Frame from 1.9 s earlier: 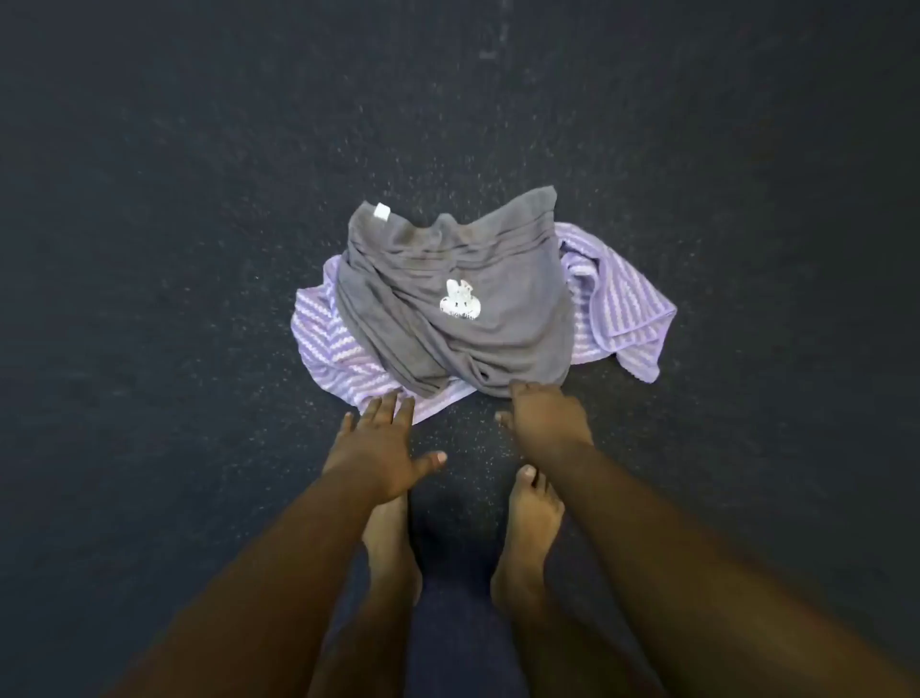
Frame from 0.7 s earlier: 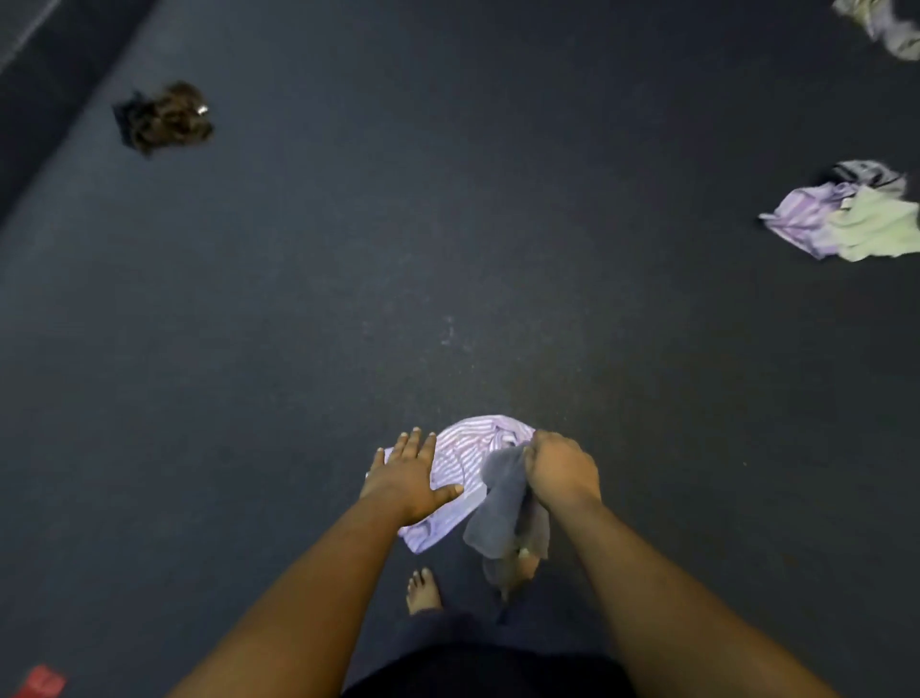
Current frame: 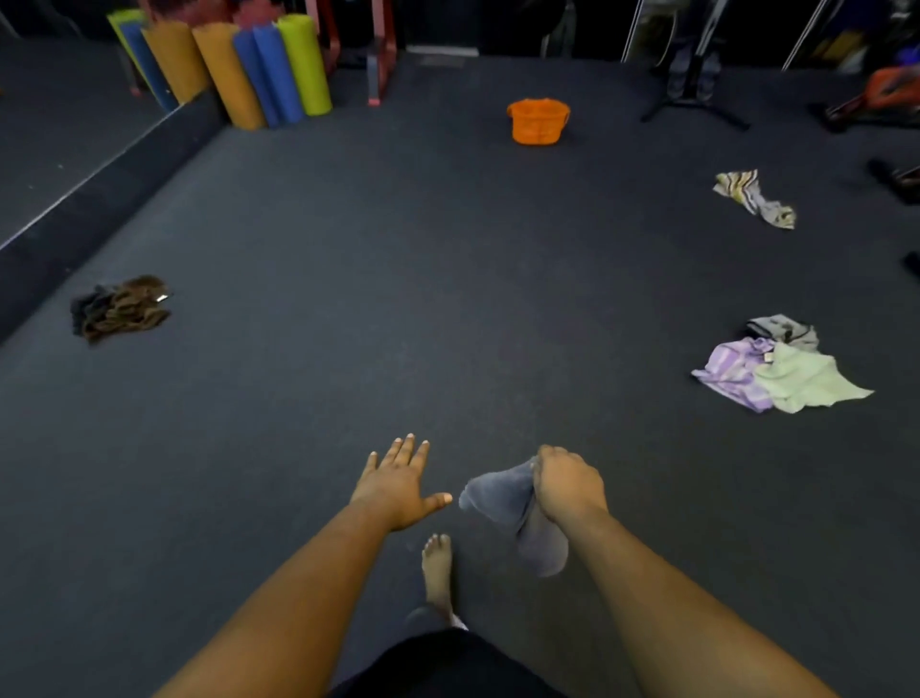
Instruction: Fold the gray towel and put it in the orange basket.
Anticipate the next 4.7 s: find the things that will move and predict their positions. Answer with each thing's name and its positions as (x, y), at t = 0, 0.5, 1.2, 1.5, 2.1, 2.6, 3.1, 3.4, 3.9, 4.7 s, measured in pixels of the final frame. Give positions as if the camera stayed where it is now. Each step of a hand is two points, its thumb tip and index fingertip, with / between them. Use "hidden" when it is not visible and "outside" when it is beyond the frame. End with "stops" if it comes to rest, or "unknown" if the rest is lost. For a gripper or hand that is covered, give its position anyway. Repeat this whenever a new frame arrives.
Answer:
gray towel with white emblem: (517, 511) (559, 309) (578, 167) (578, 119) (583, 59) (582, 32) outside outside outside outside
left hand: (451, 480)/(425, 425) (501, 271)/(485, 240) (546, 135)/(530, 116) (545, 90)/(532, 74) (558, 40)/(544, 28) (554, 21)/(544, 11) outside outside outside outside
right hand: (541, 448)/(544, 453) (587, 257)/(591, 262) (596, 129)/(597, 131) (592, 84)/(593, 87) (590, 28)/(592, 35) (585, 3)/(587, 8) outside outside outside outside

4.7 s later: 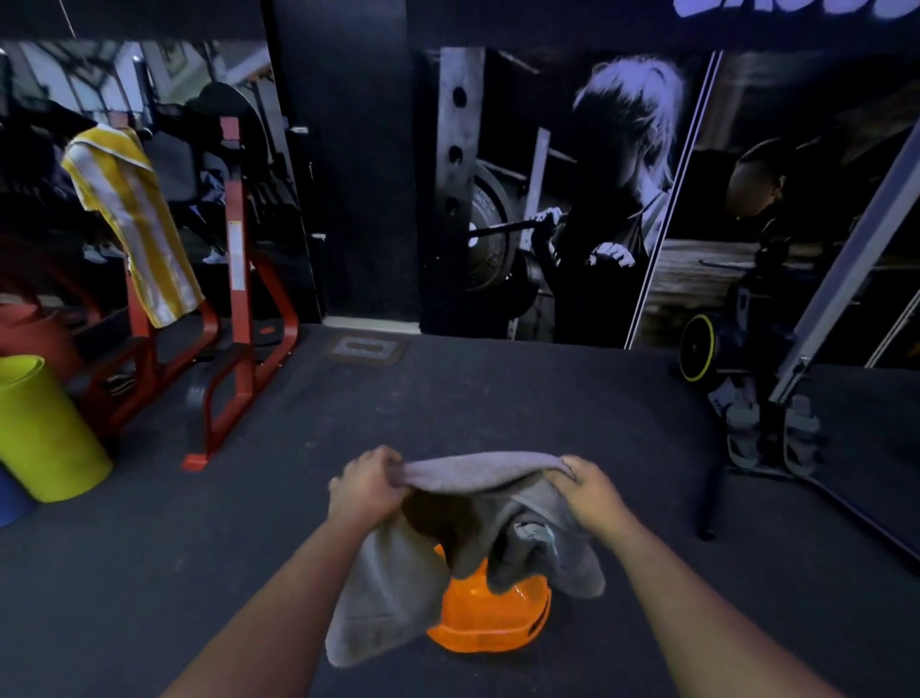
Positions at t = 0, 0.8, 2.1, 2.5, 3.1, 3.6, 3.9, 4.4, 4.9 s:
gray towel with white emblem: (467, 525) (497, 526) (490, 540) (476, 544) (492, 553) (470, 578) (478, 587) (497, 578) (489, 584)
left hand: (411, 485)/(399, 465) (490, 470)/(476, 459) (430, 438)/(441, 442) (443, 449)/(446, 450) (382, 431)/(390, 440) (440, 451)/(441, 466) (455, 462)/(463, 463) (462, 469)/(473, 466) (463, 465)/(468, 462)
right hand: (550, 473)/(557, 482) (527, 435)/(529, 436) (558, 454)/(554, 455) (549, 467)/(538, 455) (576, 500)/(597, 506) (547, 494)/(528, 467) (523, 494)/(518, 490) (485, 470)/(485, 468) (477, 468)/(491, 477)

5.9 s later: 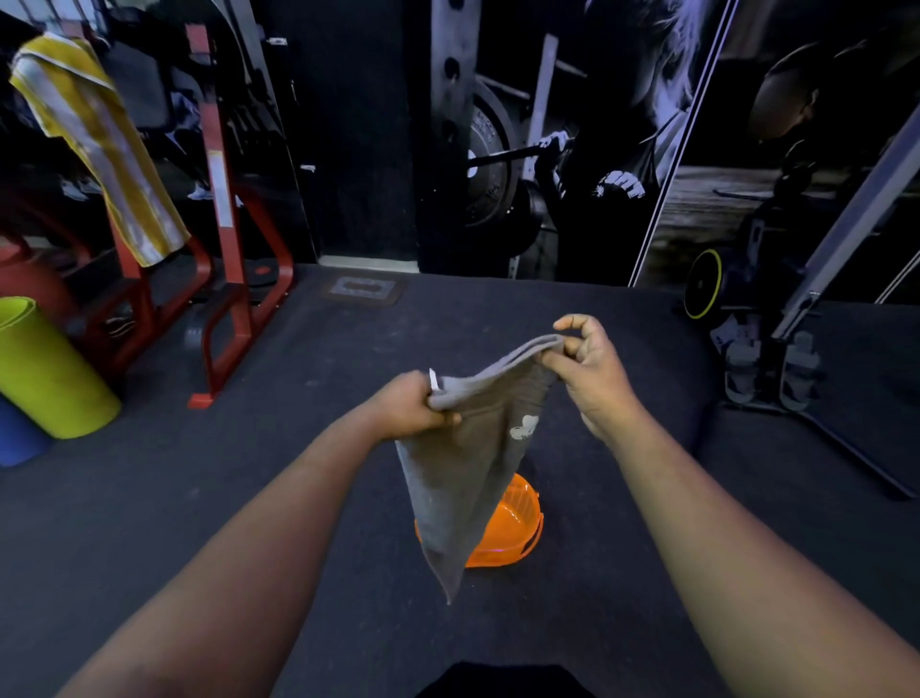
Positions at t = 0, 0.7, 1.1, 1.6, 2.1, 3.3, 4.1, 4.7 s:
gray towel with white emblem: (467, 461) (494, 481) (490, 487) (474, 446) (485, 464) (474, 451) (452, 372) (431, 460)
left hand: (465, 415)/(458, 402) (482, 440)/(494, 438) (452, 439)/(458, 443) (445, 382)/(449, 390) (442, 386)/(440, 387) (420, 398)/(416, 369) (405, 354)/(420, 362) (385, 417)/(347, 393)
right hand: (540, 358)/(556, 330) (499, 391)/(489, 394) (499, 371)/(490, 384) (525, 385)/(520, 383) (548, 366)/(539, 367) (549, 395)/(548, 367) (504, 368)/(500, 365) (492, 411)/(508, 397)

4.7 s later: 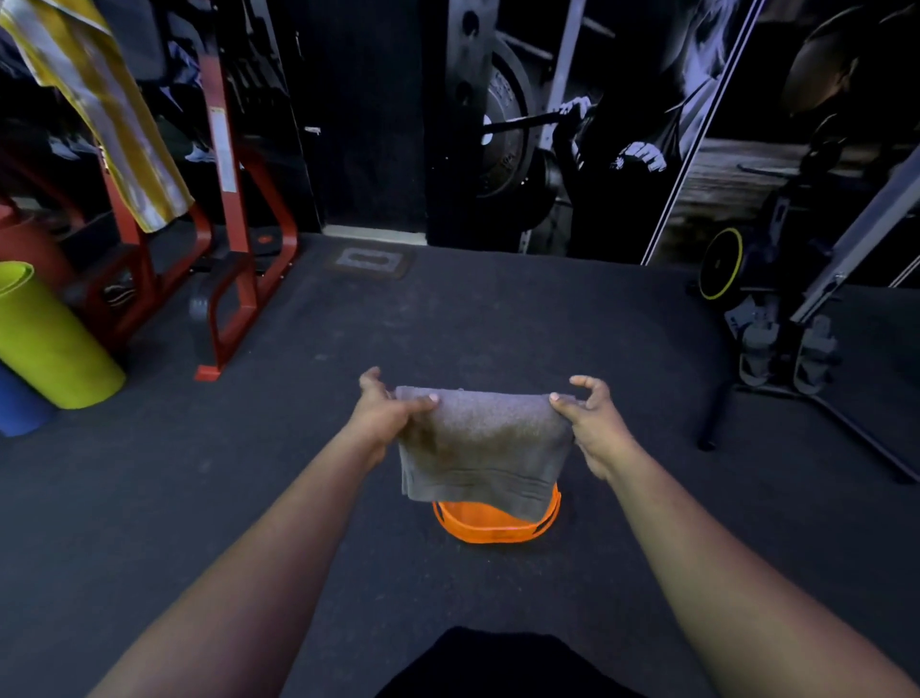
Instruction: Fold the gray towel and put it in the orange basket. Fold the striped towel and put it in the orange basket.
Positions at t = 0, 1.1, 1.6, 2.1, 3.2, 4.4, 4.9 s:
gray towel with white emblem: (482, 446) (514, 431) (497, 473) (491, 510) (490, 463) hidden hidden
left hand: (437, 401)/(391, 375) (476, 429)/(486, 425) unknown
right hand: (548, 397)/(563, 382) (550, 430)/(542, 428) (528, 476)/(517, 473) (510, 524)/(510, 520) (499, 469)/(506, 457) outside unknown

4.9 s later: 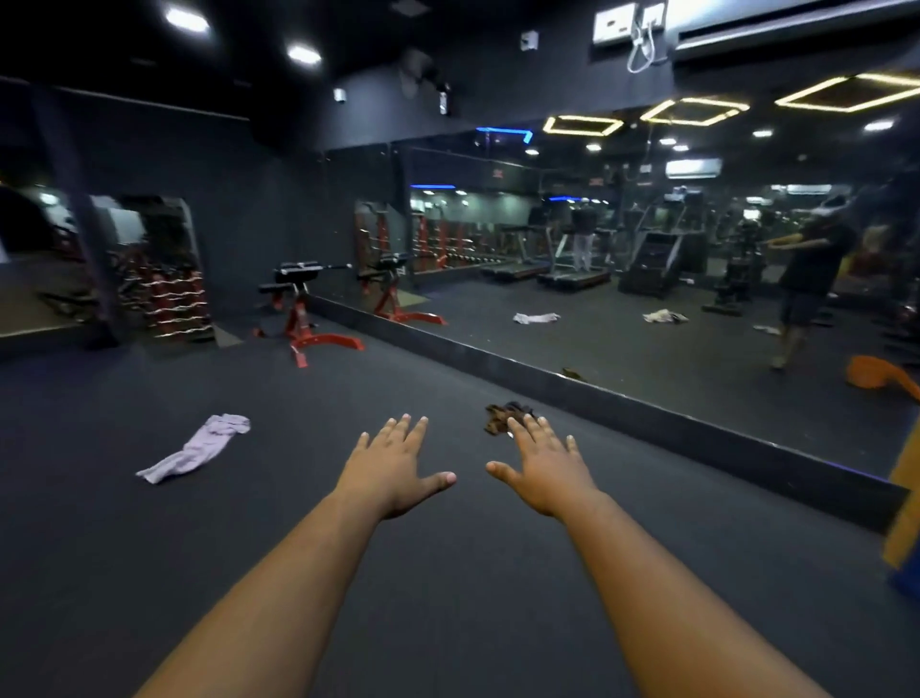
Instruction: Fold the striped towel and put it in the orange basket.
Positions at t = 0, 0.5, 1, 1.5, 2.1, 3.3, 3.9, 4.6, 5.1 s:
purple and white striped towel: (198, 448) (198, 448) (198, 448) (198, 448) (198, 448) (198, 448) (198, 448) (191, 431) (170, 378)
left hand: (446, 465)/(416, 405) (315, 402)/(271, 367) (228, 370)/(188, 345) (207, 333)/(175, 316) (184, 323)/(157, 312) (144, 368)/(127, 370) (147, 447)/(133, 454) (149, 456)/(136, 464) (145, 370)/(135, 375)
right hand: (484, 453)/(509, 408) (346, 390)/(356, 353) (249, 361)/(265, 332) (224, 326)/(236, 306) (197, 318)/(208, 305) (158, 364)/(167, 361) (157, 445)/(166, 444) (170, 449)/(173, 451) (169, 365)/(174, 368)

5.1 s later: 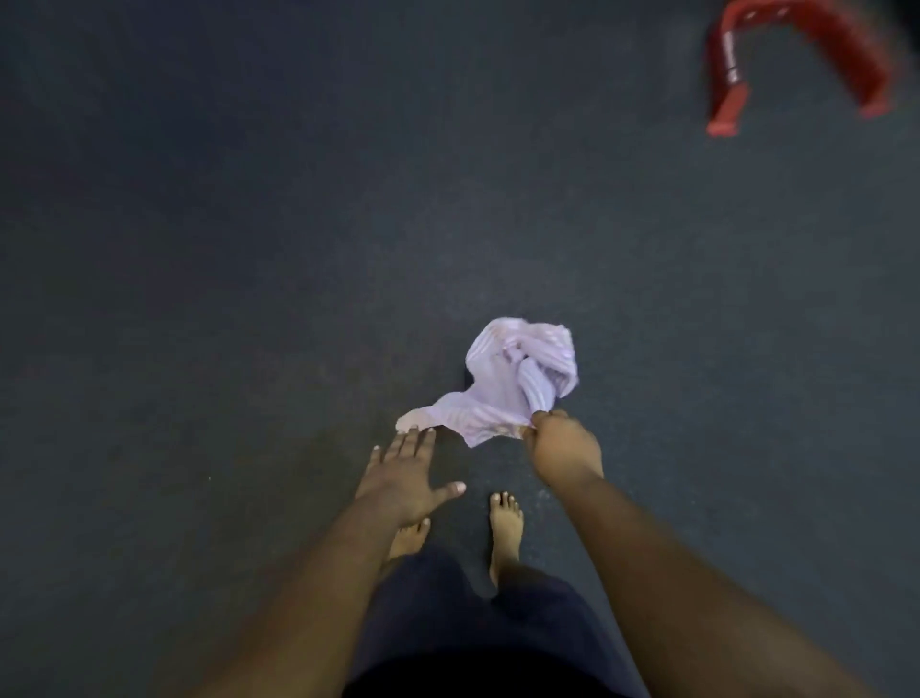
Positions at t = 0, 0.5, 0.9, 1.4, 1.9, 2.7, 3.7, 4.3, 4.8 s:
purple and white striped towel: (506, 381) (564, 524) outside outside hidden hidden hidden hidden hidden
left hand: (463, 479)/(428, 421) (584, 568)/(600, 450) outside outside unknown
right hand: (528, 428)/(537, 428) (723, 649)/(710, 658) outside unknown

